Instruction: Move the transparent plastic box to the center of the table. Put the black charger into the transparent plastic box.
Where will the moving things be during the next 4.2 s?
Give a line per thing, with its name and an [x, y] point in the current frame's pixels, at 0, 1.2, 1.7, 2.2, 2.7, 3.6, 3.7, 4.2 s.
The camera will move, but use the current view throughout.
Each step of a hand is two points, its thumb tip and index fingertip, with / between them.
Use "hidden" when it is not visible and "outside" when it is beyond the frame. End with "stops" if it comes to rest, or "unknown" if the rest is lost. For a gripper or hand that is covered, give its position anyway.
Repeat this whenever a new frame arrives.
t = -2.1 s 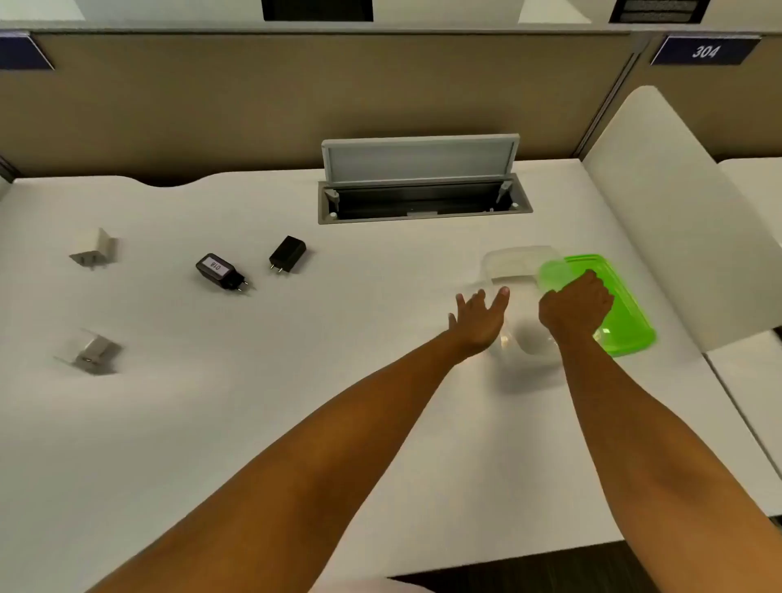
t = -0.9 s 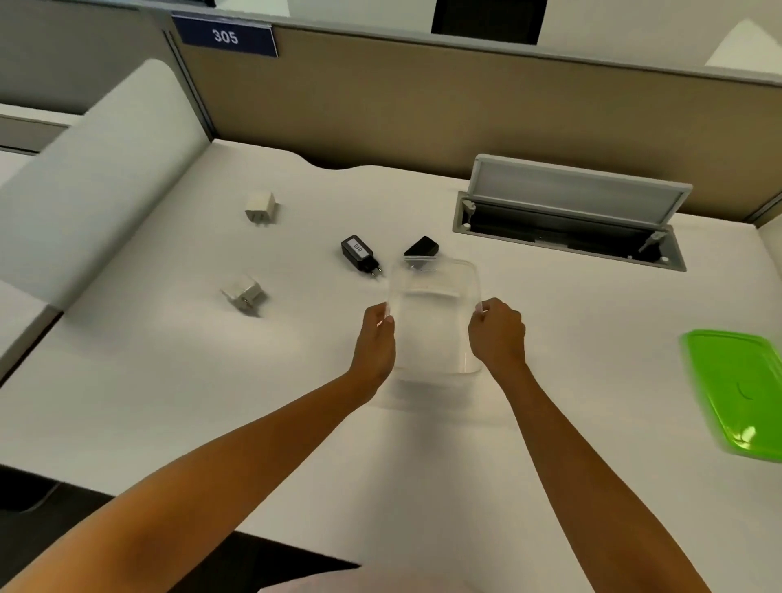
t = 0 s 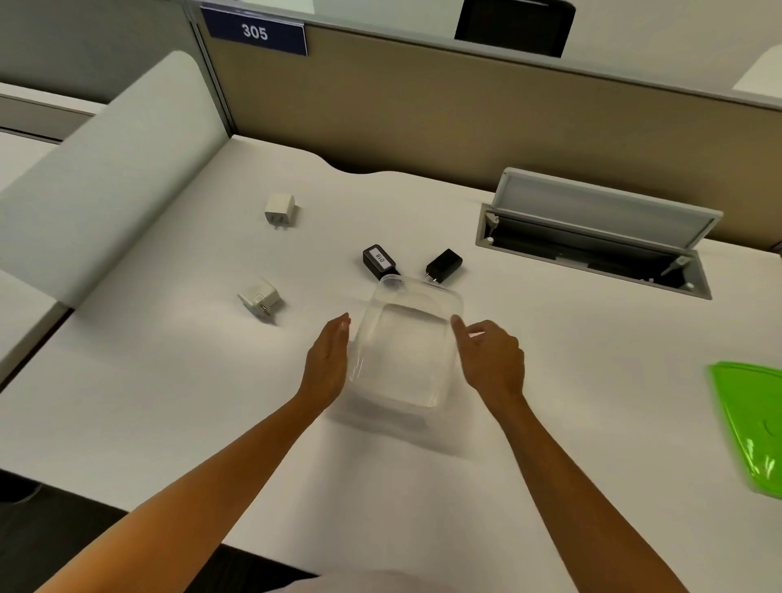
plain black charger: [444, 265] [454, 258] [391, 382] [396, 396] stops
black charger with white 018 label: [380, 262] [380, 262] [380, 262] [380, 262] [381, 266] [412, 341] [403, 359] [404, 373]
left hand: [342, 325]/[347, 316] [333, 354]/[334, 327] stops
right hand: [463, 314]/[475, 329] [440, 275]/[452, 260] [387, 397]/[400, 378] [394, 302]/[395, 309] [408, 249]/[365, 254] [405, 357]/[416, 340] [405, 372]/[414, 356] [420, 343]/[414, 337]

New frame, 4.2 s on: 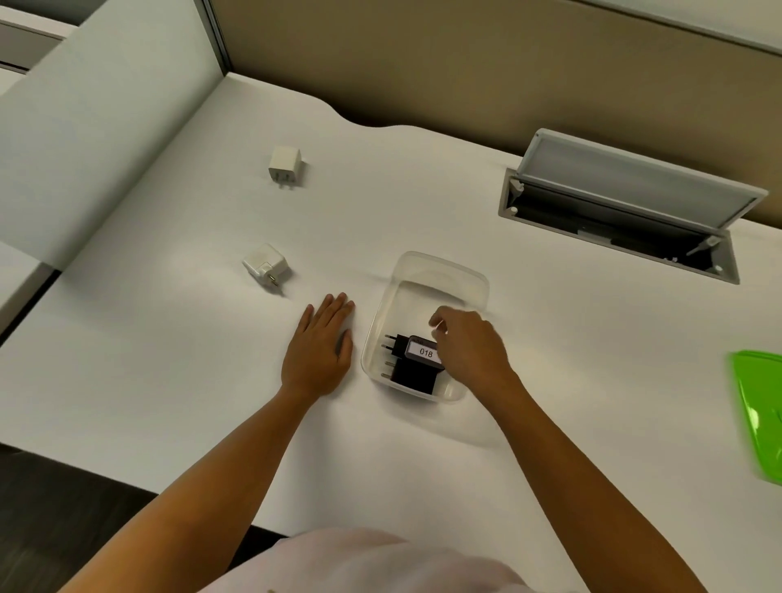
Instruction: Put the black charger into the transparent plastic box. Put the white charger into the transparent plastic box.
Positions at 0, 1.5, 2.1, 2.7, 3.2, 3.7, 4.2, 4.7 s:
larger white charger: [265, 265] [307, 269] [427, 296] [434, 309] [438, 318] [428, 322] stops
left hand: [346, 330]/[347, 300] [325, 280]/[291, 248] [448, 308]/[441, 283] [451, 329]/[455, 302] [419, 306]/[449, 297] [431, 311]/[430, 299] [397, 240]/[403, 234] [320, 187]/[302, 170]
right hand: [444, 325]/[436, 317] [527, 343]/[539, 331] [527, 342]/[540, 332] [528, 343]/[541, 331] [528, 342]/[541, 331] [527, 342]/[540, 331] [530, 338]/[539, 321] [525, 315]/[538, 299]

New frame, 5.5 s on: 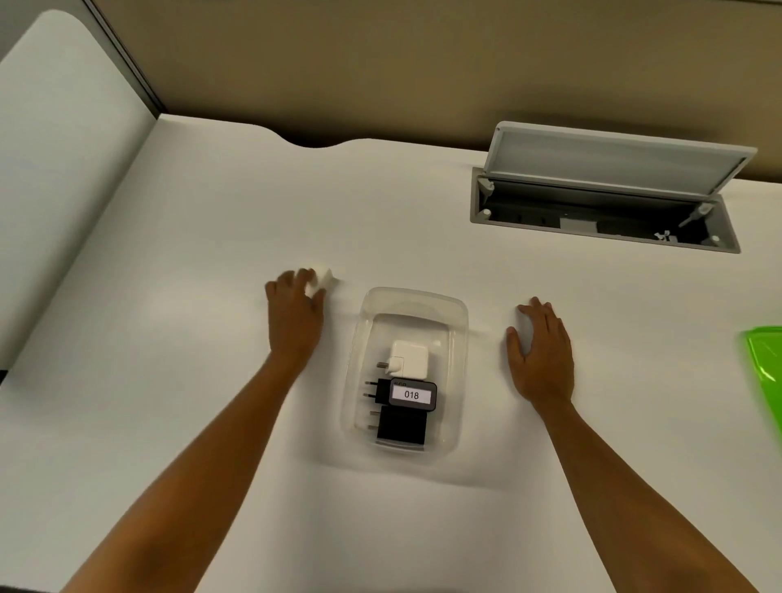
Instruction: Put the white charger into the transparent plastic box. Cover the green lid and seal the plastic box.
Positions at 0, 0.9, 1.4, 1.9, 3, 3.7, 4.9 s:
green plastic lid: [769, 373] [769, 373] [769, 373] [769, 373] [760, 376] [565, 322] [401, 339]
small white cube charger: [318, 280] [431, 331] [431, 330] hidden hidden [437, 353] hidden
left hand: [320, 295]/[315, 284] [407, 337]/[426, 305] [407, 346]/[423, 320] [467, 332]/[481, 321] [462, 364]/[482, 368] [416, 363]/[435, 363] [354, 348]/[350, 335]
right hand: [512, 330]/[525, 309] [514, 332]/[524, 310] [513, 331]/[525, 310] [551, 375]/[554, 348] [724, 399]/[742, 393] [614, 341]/[634, 328] [463, 354]/[471, 344]

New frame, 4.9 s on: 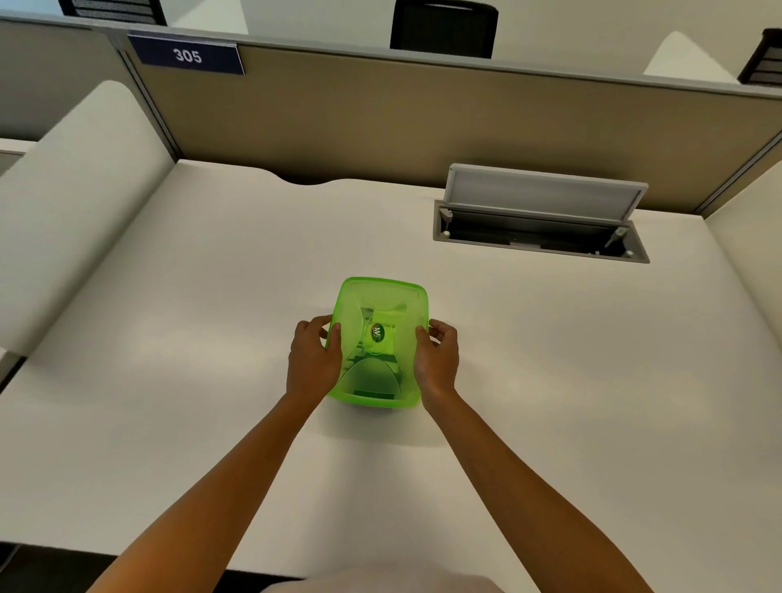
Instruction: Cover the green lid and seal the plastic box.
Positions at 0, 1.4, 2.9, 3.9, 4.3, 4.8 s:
transparent plastic box: [376, 348] [376, 348] [423, 340] [425, 345] stops
green plastic lid: [378, 341] [375, 348] [420, 336] stops
left hand: [334, 323]/[331, 317] [353, 272]/[347, 295] [370, 283]/[364, 319] [371, 300]/[366, 303] [380, 315]/[365, 300] [397, 317]/[364, 300]
right hand: [423, 329]/[430, 323] [432, 273]/[425, 292] [482, 293]/[486, 330] [476, 318]/[482, 327] [480, 319]/[483, 323] [477, 321]/[484, 316]

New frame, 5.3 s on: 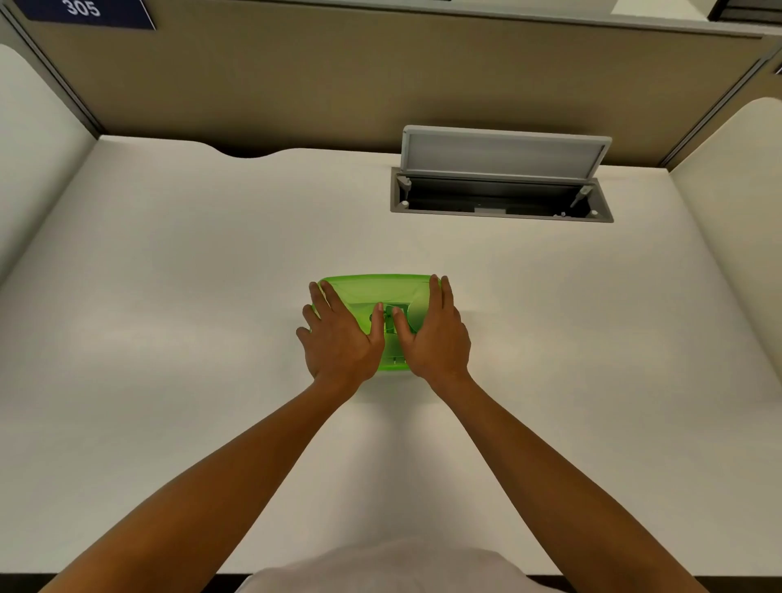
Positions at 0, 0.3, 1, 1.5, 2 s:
transparent plastic box: [381, 328] [380, 326] [385, 306] [393, 240] [393, 224]
green plastic lid: [381, 322] [380, 320] [385, 300] [393, 235] [393, 219]
left hand: [377, 306]/[324, 288] [365, 304]/[324, 287] [321, 289]/[333, 283] [337, 220]/[348, 222] [338, 204]/[347, 211]
right hand: [397, 308]/[436, 278] [399, 305]/[437, 276] [451, 285]/[446, 277] [457, 223]/[449, 221] [454, 209]/[447, 211]

